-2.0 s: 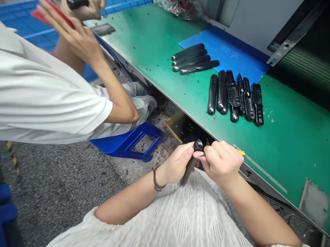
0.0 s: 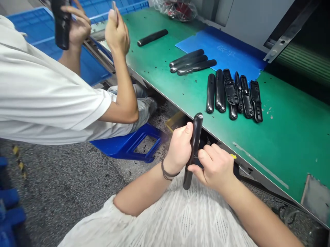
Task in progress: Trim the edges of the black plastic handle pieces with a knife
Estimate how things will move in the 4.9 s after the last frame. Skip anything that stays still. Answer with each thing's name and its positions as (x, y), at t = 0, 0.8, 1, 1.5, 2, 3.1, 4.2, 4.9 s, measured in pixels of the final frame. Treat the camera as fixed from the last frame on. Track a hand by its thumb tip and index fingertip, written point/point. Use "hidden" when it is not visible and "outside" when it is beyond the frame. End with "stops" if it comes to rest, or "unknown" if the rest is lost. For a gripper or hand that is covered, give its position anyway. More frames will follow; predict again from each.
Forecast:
yellow utility knife: (219, 157) (212, 164) (208, 164) (208, 144) (210, 154) (201, 169) (215, 169) (235, 165)
black plastic handle piece: (193, 151) (181, 138) (177, 138) (174, 139) (182, 150) (180, 141) (186, 152) (194, 154)
left hand: (192, 121)/(192, 141) (172, 110)/(181, 122) (166, 112)/(176, 120) (174, 124)/(177, 135) (184, 137)/(181, 157) (165, 118)/(173, 125) (191, 150)/(185, 156) (192, 141)/(188, 154)
right hand: (189, 167)/(203, 163) (178, 173)/(195, 173) (178, 170)/(193, 172) (202, 149)/(198, 135) (185, 172)/(196, 156) (190, 165)/(192, 164) (187, 185)/(208, 177) (194, 174)/(208, 170)

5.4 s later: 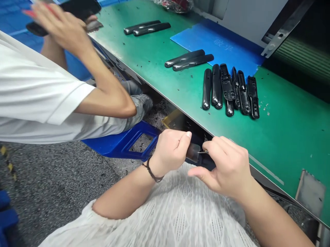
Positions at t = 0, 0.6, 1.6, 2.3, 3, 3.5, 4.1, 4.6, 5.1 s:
yellow utility knife: (219, 152) (235, 153) (241, 143) (231, 145) (296, 133) outside outside (260, 155) (224, 150)
black plastic handle piece: (189, 150) (191, 147) (183, 167) (198, 147) (188, 93) (194, 92) (203, 91) stops
black plastic handle piece: hidden hidden hidden hidden hidden hidden (323, 115) (228, 144) (159, 155)
left hand: (190, 132)/(180, 151) (192, 130)/(182, 150) (204, 150)/(195, 165) (210, 148)/(198, 153) (197, 97)/(192, 83) unknown
right hand: (188, 172)/(205, 156) (188, 160)/(207, 158) (204, 153)/(223, 154) (215, 145)/(215, 145) (284, 128)/(277, 131) outside outside (231, 139)/(238, 133) (195, 135)/(188, 138)

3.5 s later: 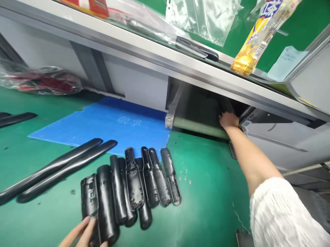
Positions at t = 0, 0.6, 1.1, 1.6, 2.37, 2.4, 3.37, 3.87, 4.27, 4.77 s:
yellow utility knife: (221, 206) (240, 187) hidden hidden hidden hidden outside outside outside outside
black plastic handle piece: (88, 202) (97, 204) stops
right hand: (218, 117)/(223, 116) (227, 191)/(222, 191) unknown

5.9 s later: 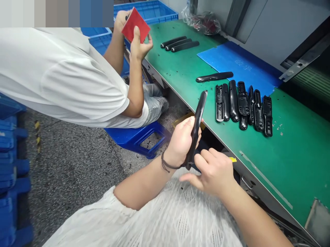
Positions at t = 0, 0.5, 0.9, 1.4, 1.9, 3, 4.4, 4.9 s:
yellow utility knife: (219, 161) (216, 161) (204, 148) (212, 164) (225, 166) (245, 161) (240, 159) (233, 164)
black plastic handle piece: (196, 129) (184, 129) (177, 129) (194, 139) (197, 159) (208, 159) (206, 162) (207, 157)
left hand: (196, 115)/(203, 123) (180, 118)/(187, 121) (173, 120)/(180, 123) (192, 132)/(188, 126) (202, 150)/(194, 160) (211, 147)/(208, 161) (212, 136)/(209, 152) (212, 128)/(208, 146)
right hand: (181, 175)/(202, 168) (186, 162)/(198, 158) (204, 152)/(201, 135) (196, 159)/(200, 161) (203, 175)/(210, 167) (212, 156)/(220, 165) (205, 162)/(216, 161) (202, 167)/(214, 166)

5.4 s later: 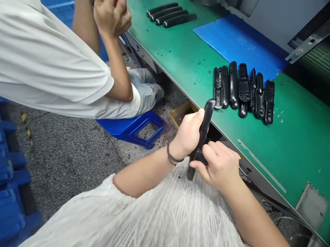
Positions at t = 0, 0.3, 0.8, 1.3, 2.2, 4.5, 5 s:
yellow utility knife: (224, 156) (220, 160) (207, 160) (208, 137) (211, 150) (290, 90) outside
black plastic handle piece: (201, 139) (194, 131) (185, 126) (179, 123) (186, 142) (208, 66) (208, 63)
bunch of black plastic handle pieces: (247, 90) (247, 90) (247, 90) (247, 90) (247, 90) (229, 87) (232, 83)
left hand: (203, 102)/(203, 126) (193, 95)/(197, 115) (177, 97)/(185, 109) (183, 113)/(183, 119) (186, 149)/(183, 142) (216, 58)/(217, 59) outside
right hand: (189, 164)/(207, 163) (181, 171)/(201, 168) (191, 162)/(200, 157) (210, 143)/(204, 130) (189, 158)/(203, 156) (274, 69)/(279, 73) unknown

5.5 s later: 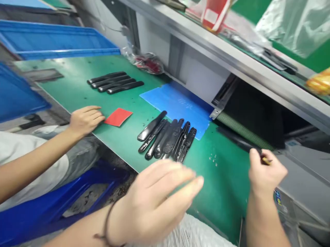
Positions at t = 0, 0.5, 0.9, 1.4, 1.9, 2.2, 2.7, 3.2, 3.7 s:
yellow utility knife: (266, 160) outside outside outside outside outside (144, 204) (184, 202) (189, 203)
black plastic handle piece: (241, 143) outside outside (102, 223) (113, 221) (103, 221) (100, 208) (115, 224) (133, 243)
left hand: (185, 205)/(206, 185) (158, 232)/(180, 202) (114, 232)/(140, 212) (91, 196)/(109, 184) (109, 193)/(131, 181) (100, 193)/(124, 183) (98, 191)/(112, 178) unknown
right hand: (256, 150)/(258, 153) (164, 246)/(166, 243) outside outside outside outside (137, 211)/(139, 203) (144, 226)/(168, 203) (145, 224)/(172, 206)

